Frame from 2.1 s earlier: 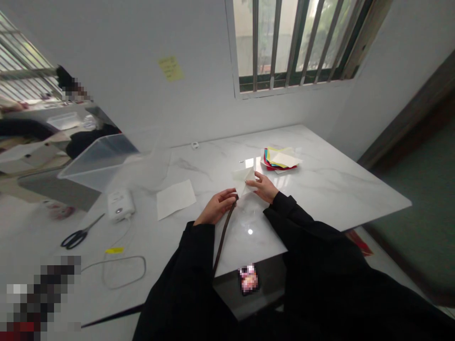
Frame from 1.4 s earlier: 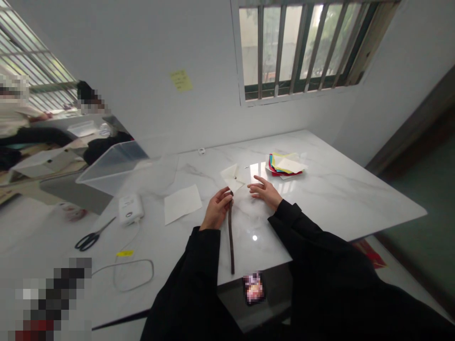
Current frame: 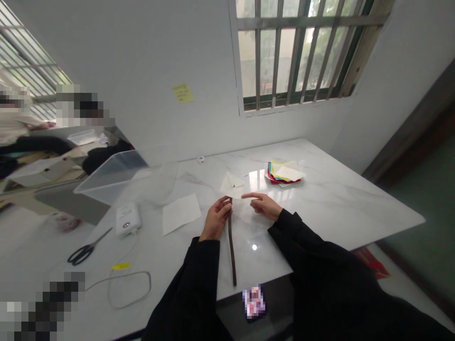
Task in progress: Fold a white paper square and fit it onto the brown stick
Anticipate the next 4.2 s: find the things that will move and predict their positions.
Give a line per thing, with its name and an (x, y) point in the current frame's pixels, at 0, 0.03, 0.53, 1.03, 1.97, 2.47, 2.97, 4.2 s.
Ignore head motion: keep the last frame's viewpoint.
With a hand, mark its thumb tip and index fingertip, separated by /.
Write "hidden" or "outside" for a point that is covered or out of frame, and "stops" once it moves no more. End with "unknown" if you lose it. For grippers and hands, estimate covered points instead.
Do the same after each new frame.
brown stick: (231, 242) (231, 243) (232, 241) (228, 245) (227, 244) (228, 242) (221, 243) (228, 240)
right hand: (252, 206)/(244, 201) (253, 203)/(246, 195) (251, 199)/(248, 199) (253, 211)/(253, 216) outside unknown

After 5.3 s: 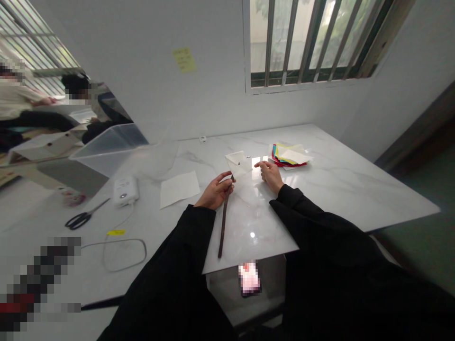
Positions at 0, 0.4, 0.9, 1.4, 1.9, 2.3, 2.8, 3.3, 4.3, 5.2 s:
folded white paper square: (238, 161) (238, 164) (237, 161) (237, 160) (235, 160) (233, 160) (230, 159) (231, 160) (225, 159) (226, 158)
left hand: (233, 181)/(232, 173) (233, 181)/(229, 178) (232, 181)/(228, 180) (233, 181)/(228, 182) (231, 181)/(227, 182) (230, 181)/(225, 182) (228, 180)/(224, 181) (229, 180)/(225, 182) (227, 178)/(224, 176) (228, 178)/(224, 176)
right hand: (257, 162)/(256, 167) (258, 162)/(257, 167) (258, 163)/(257, 167) (258, 161)/(257, 166) (258, 162)/(257, 167) (257, 161)/(254, 161) (253, 162)/(252, 176) (253, 162)/(260, 177) (252, 164)/(250, 175) (253, 164)/(251, 175)

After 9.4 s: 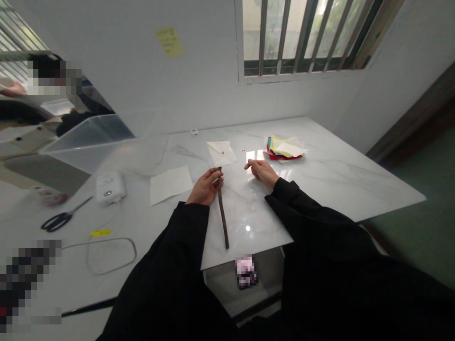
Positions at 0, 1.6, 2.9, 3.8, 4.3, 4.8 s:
brown stick: (221, 207) (217, 212) (216, 215) (221, 214) (220, 222) (220, 226)
folded white paper square: (221, 152) (229, 155) (235, 159) (225, 152) (216, 164) (212, 169)
left hand: (222, 172)/(219, 171) (225, 174)/(221, 172) (230, 179)/(226, 176) (224, 174)/(222, 171) (215, 164)/(216, 161) (212, 163)/(216, 162)

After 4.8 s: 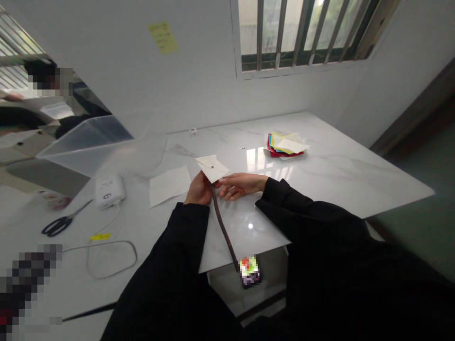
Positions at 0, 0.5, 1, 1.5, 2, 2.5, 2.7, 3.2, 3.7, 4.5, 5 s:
brown stick: (222, 226) (219, 232) (209, 234) (206, 235) (209, 227) (221, 223) (217, 224) (209, 238) (206, 243) (205, 247) (204, 247)
folded white paper square: (212, 168) (215, 170) (216, 170) (218, 170) (223, 164) (224, 166) (223, 170) (231, 183) stops
left hand: (212, 162)/(216, 161) (215, 163)/(219, 159) (218, 165)/(219, 161) (220, 168)/(220, 163) (213, 169)/(210, 168) (218, 166)/(209, 155) (221, 167)/(215, 161) (232, 171)/(230, 172) (233, 172)/(230, 174) stops
right hand: (216, 183)/(217, 189) (223, 173)/(223, 173) (224, 173)/(224, 173) (226, 173)/(225, 173) (232, 166)/(235, 167) (231, 167)/(232, 167) (228, 173)/(229, 171) (225, 172)/(226, 166) (226, 170)/(227, 168) (228, 168)/(228, 171) (234, 161)/(231, 165)

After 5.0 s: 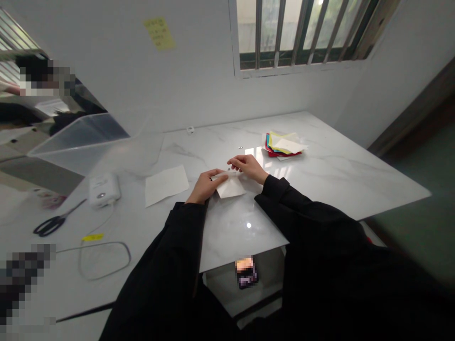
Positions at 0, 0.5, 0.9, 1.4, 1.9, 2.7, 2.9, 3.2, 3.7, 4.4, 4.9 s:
brown stick: (200, 248) (214, 224) (214, 227) (214, 226) (214, 225) (209, 239) (204, 244) (204, 242) (212, 235) (214, 231) (214, 232)
folded white paper square: (229, 185) (199, 167) (204, 171) (205, 171) (210, 171) (223, 180) (227, 181) (226, 177) (224, 173) (222, 173) (219, 170)
left hand: (230, 175)/(228, 176) (190, 160)/(190, 162) (194, 163)/(195, 163) (196, 162)/(194, 163) (199, 161)/(198, 161) (222, 170)/(218, 164) (223, 176)/(222, 168) (221, 172)/(218, 171) (216, 166)/(212, 171) (209, 164)/(208, 171) (208, 166)/(208, 172)
right hand: (232, 161)/(228, 165) (229, 171)/(226, 164) (233, 168)/(229, 169) (234, 169)/(231, 170) (240, 157)/(237, 159) (223, 168)/(223, 169) (228, 165)/(225, 164) (235, 165)/(230, 159) (239, 164)/(233, 163) (240, 164)/(233, 161) (221, 172)/(225, 148)

